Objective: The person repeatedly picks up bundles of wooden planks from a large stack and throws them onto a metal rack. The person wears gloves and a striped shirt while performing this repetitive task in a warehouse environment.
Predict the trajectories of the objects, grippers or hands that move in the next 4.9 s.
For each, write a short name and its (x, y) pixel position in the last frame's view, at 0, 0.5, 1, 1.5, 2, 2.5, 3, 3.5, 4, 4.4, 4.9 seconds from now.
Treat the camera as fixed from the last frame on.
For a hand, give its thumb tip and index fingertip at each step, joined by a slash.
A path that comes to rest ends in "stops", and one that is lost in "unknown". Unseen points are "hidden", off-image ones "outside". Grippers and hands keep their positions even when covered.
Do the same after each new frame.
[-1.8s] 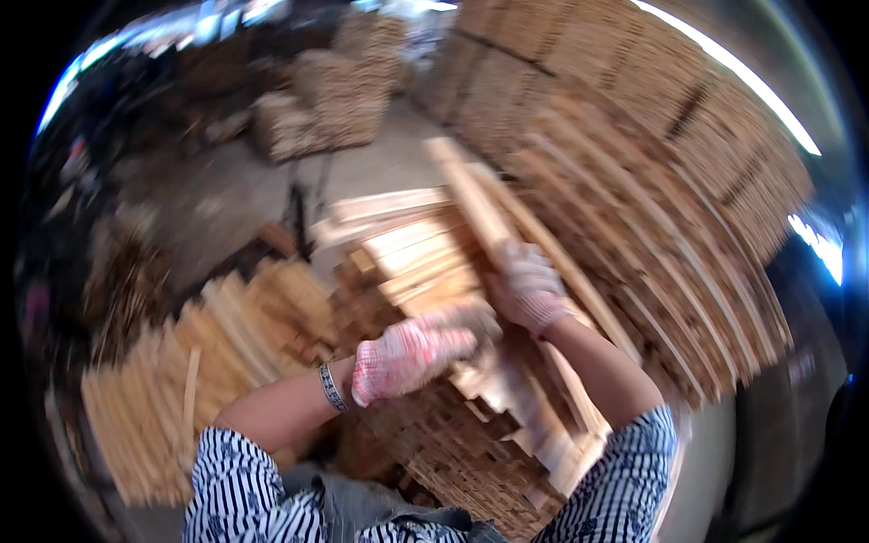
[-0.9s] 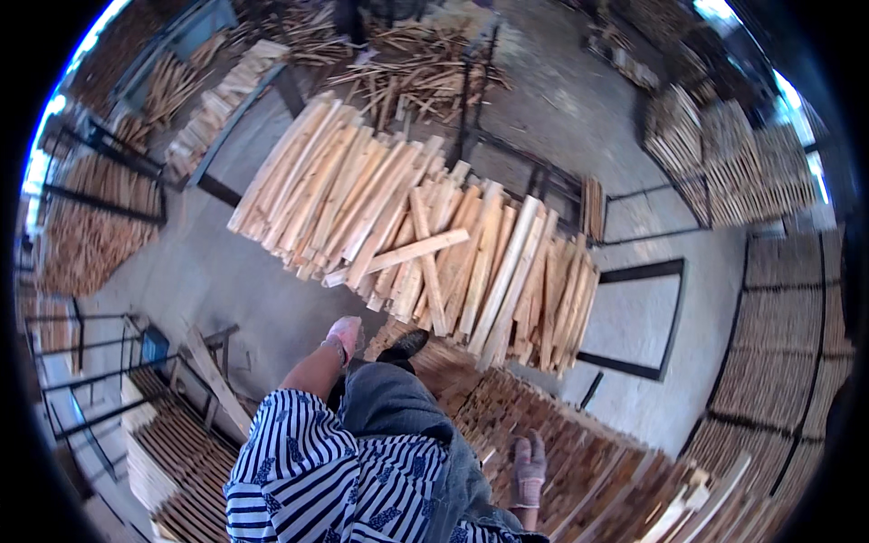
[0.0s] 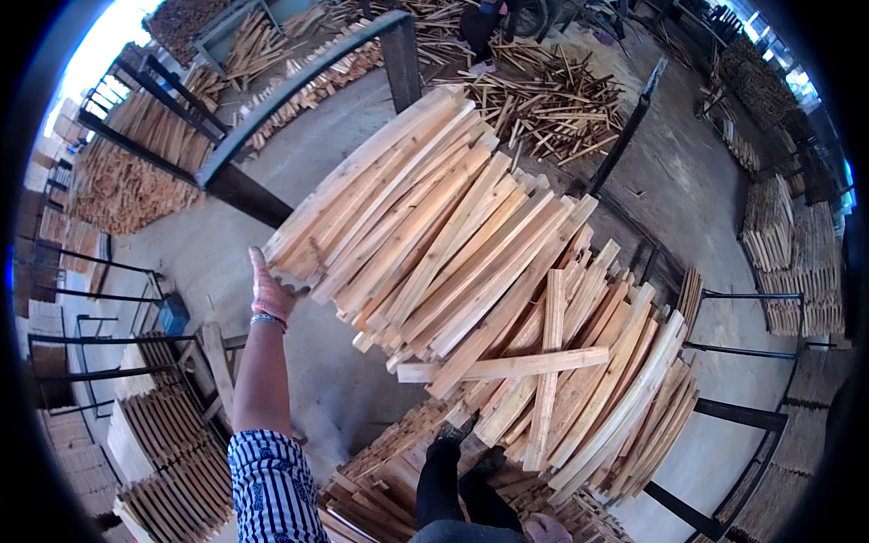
bundle of wooden planks: (360, 176) (370, 183) (440, 212) (450, 227) (489, 356) (529, 408) (606, 509) (598, 516) (672, 501) hidden hidden
left hand: (256, 247)/(273, 261) (274, 250)/(290, 245) (409, 327)/(407, 310) (434, 275)/(412, 263) (473, 415)/(482, 407) (517, 466)/(511, 435) (592, 518)/(592, 508) (591, 470)/(596, 476) (650, 513)/(632, 501) unknown
right hand: (528, 523)/(531, 515) (502, 394)/(505, 373) (475, 238)/(480, 241) (469, 271)/(484, 255) (514, 439)/(530, 410) (537, 477)/(537, 448) (650, 521)/(622, 498) (628, 481)/(594, 489) (671, 533)/(669, 492) unknown

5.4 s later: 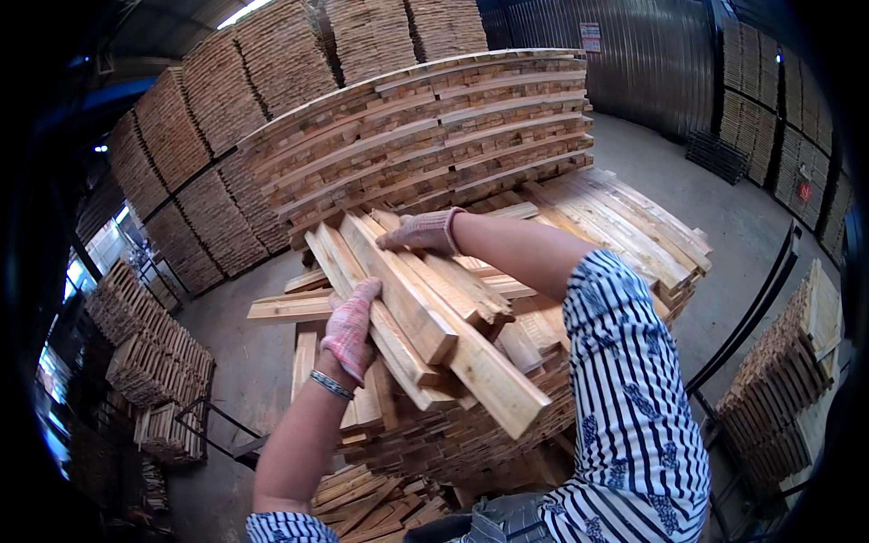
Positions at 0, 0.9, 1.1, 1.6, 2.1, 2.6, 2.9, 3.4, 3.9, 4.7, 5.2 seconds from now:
bundle of wooden planks: (407, 305) (395, 329) (390, 317) (366, 294) (360, 277) (368, 266) (369, 255) (384, 314) (382, 317) (371, 288) (372, 298)
wide wooden plank: hidden (581, 125) (584, 117) (637, 210) (658, 207) (649, 187) (652, 213) stops
yellowish wooden plank: hidden (454, 266) (454, 266) (454, 266) (454, 266) (454, 266) (454, 266) (454, 266) (466, 266) (653, 188) (654, 211)
left hand: (372, 281)/(371, 280) (359, 302)/(356, 293) (351, 300)/(361, 295) (339, 316)/(357, 318) (361, 283)/(372, 295) (372, 269)/(381, 285) (377, 266)/(387, 281) (360, 318)/(387, 317) (342, 321)/(360, 311) (391, 267)/(412, 267) (359, 290)/(382, 287)
right hand: (378, 250)/(396, 249) (530, 88)/(540, 64) (569, 140)/(571, 121) (635, 220)/(638, 196) (647, 193)/(646, 200) (638, 189)/(636, 180) (637, 195)/(635, 199) (594, 193)/(586, 165) (446, 244)/(439, 234) (647, 186)/(641, 184) (636, 195)/(633, 191)

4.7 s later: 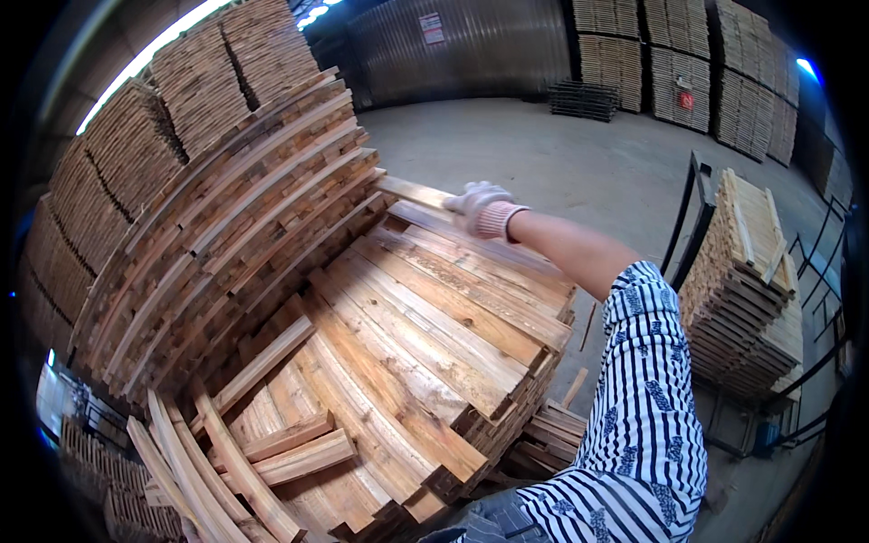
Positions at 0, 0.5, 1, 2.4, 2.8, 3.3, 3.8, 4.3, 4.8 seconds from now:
bundle of wooden planks: (197, 475) (203, 477) (210, 496) (219, 516) (218, 497) (219, 515) outside outside outside
yellowish wooden plank: (468, 217) (487, 237) (480, 229) hidden hidden hidden hidden hidden hidden
left hand: (202, 449)/(224, 435) (190, 479)/(210, 463) (192, 527)/(202, 506) (189, 520)/(203, 494) (197, 504)/(193, 496) (231, 517)/(209, 512) outside outside outside
right hand: (459, 218)/(454, 215) (453, 230)/(453, 220) (449, 217)/(460, 200) (287, 337)/(286, 315) (186, 471)/(192, 421) (217, 498)/(186, 436) outside/(158, 508) outside/(223, 512) (316, 515)/(251, 472)

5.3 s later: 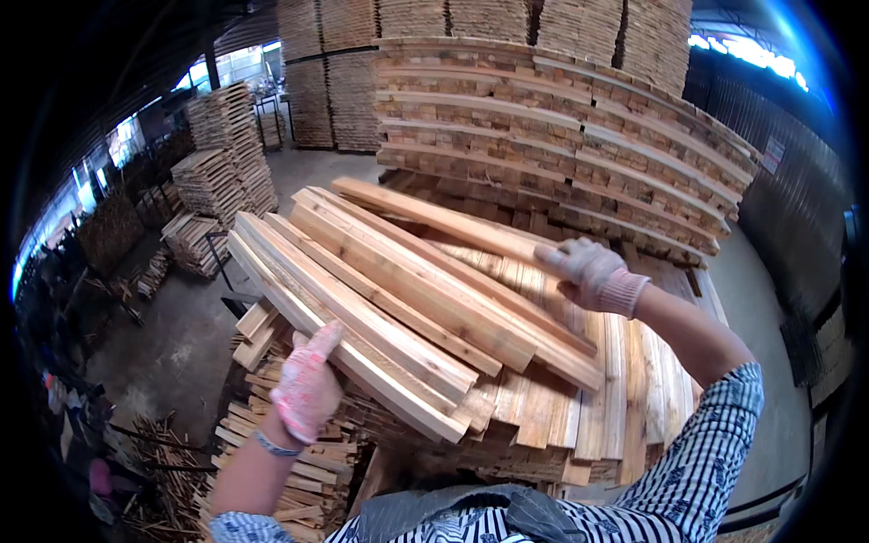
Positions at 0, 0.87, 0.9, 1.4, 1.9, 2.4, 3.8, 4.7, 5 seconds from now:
pair of long wooden planks: (455, 278) (455, 278) (455, 278) (455, 278) (444, 277) (505, 167) (424, 65) (482, 163) (464, 213)
long pale wooden plank: (524, 267) (493, 286) (496, 292) (492, 255) (563, 236) (656, 199) (728, 198) (586, 286) (561, 308)
narrow wooden plank: (468, 228) (427, 257) (430, 263) (478, 236) (567, 229) (658, 166) (751, 198) (585, 287) (567, 317)
left hand: (339, 356)/(343, 325) (278, 362)/(300, 362) (276, 356)/(302, 355) (324, 220)/(348, 223) (427, 288)/(434, 268) (442, 185)/(454, 146) (437, 61)/(437, 45) (476, 176)/(485, 155) (470, 234)/(487, 204)
right hand: (560, 288)/(545, 253) (453, 277)/(457, 246) (450, 280)/(454, 249) (477, 257)/(478, 228) (589, 280)/(599, 243) (656, 219)/(675, 175) (706, 193)/(737, 180) (638, 342)/(639, 308) (609, 355)/(617, 318)

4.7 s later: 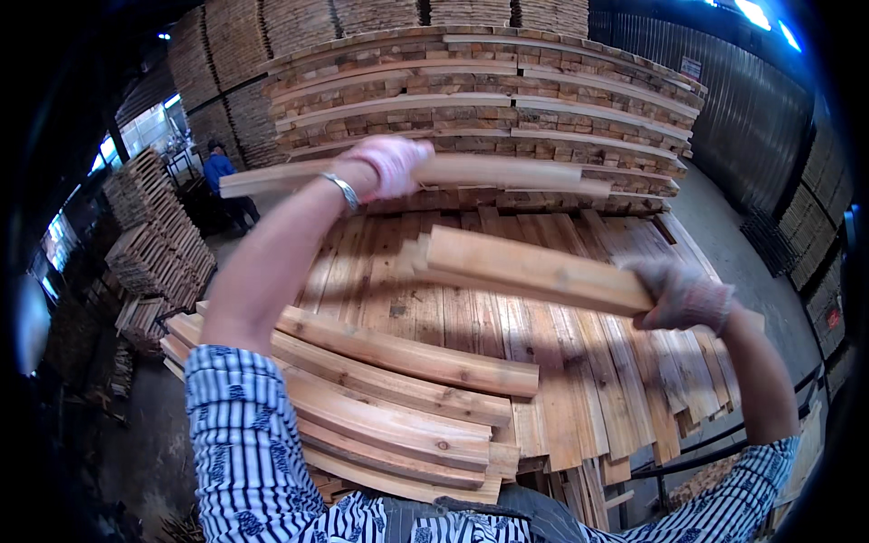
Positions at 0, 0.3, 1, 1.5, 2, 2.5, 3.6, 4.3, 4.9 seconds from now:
pair of long wooden planks: (414, 174) (407, 233) (415, 215) (494, 213) (487, 212) (450, 211) (348, 256) stops
long pale wooden plank: (570, 282) (545, 307) (559, 276) (587, 254) (596, 230) stops
narrow wooden plank: (557, 269) (544, 302) (559, 320) (559, 320) (559, 320) (559, 320) (559, 320) (559, 320) (552, 282)
pair of short wooden planks: hidden hidden hidden hidden hidden hidden (271, 257) (244, 290) (218, 388)
left hand: (409, 188)/(412, 161) (419, 253)/(427, 212) (426, 233)/(435, 200) (417, 229)/(428, 192) (413, 233)/(425, 196) (435, 225)/(437, 188) (282, 289)/(262, 291) (267, 291)/(244, 268) (132, 391)/(137, 378)
right hand: (641, 325)/(630, 288) (609, 342)/(605, 299) (601, 300)/(582, 260) (589, 263)/(573, 243) (597, 234)/(588, 227) (566, 341)/(561, 284) (394, 217)/(367, 191) (423, 279)/(398, 235) (593, 322)/(581, 280)

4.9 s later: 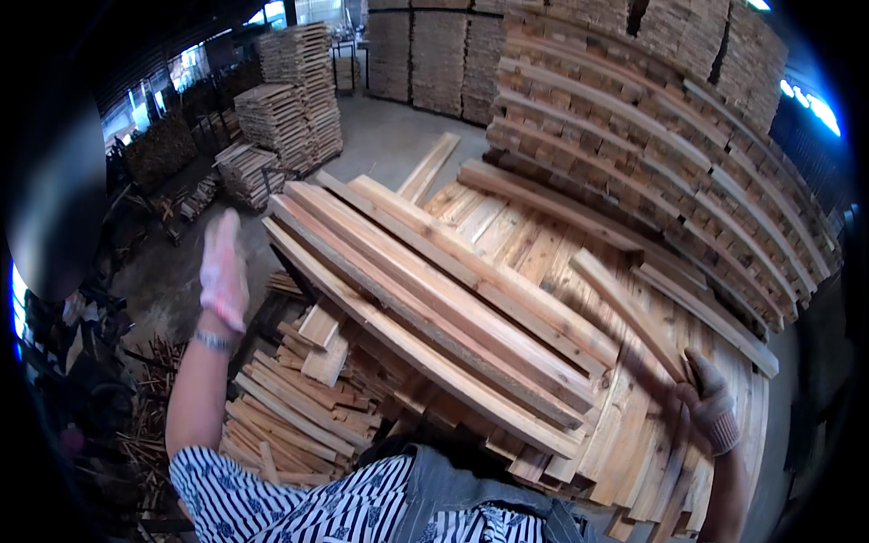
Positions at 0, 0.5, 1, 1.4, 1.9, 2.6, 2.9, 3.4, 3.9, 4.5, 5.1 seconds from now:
bundle of wooden planks: (434, 312) (434, 312) (426, 305) (460, 285) (534, 319) stops
narrow wooden plank: (652, 339) (497, 245) (509, 276) (538, 281) (609, 329) (605, 306) (598, 303) (628, 258) (590, 294) (627, 271) (671, 312)
reddish wooden plank: hidden hidden hidden (647, 384) (647, 384) (647, 384) (647, 384) (654, 291) (612, 343) (635, 313) (684, 365)
pair of short wooden planks: (380, 244) (380, 244) (380, 244) (380, 244) (461, 249) (441, 238) (403, 242) (398, 222) (383, 305) (440, 417) (517, 429)
left hand: (229, 214)/(239, 206) (273, 328)/(282, 289) (327, 250)/(351, 256) (405, 233)/(404, 247) (459, 223)/(441, 205) (419, 180)/(427, 179) (395, 171)/(407, 178) (378, 157)/(381, 158) (341, 174)/(358, 181) (383, 269)/(396, 262) (440, 290)/(439, 277)
right hand: (678, 391)/(688, 351) (470, 237)/(477, 200) (438, 263)/(456, 217) (495, 257)/(490, 217) (557, 271)/(559, 248) (572, 262)/(581, 235) (602, 369)/(619, 309) (674, 321)/(672, 261) (618, 399)/(640, 330) (670, 359)/(679, 290) (691, 402)/(713, 337)

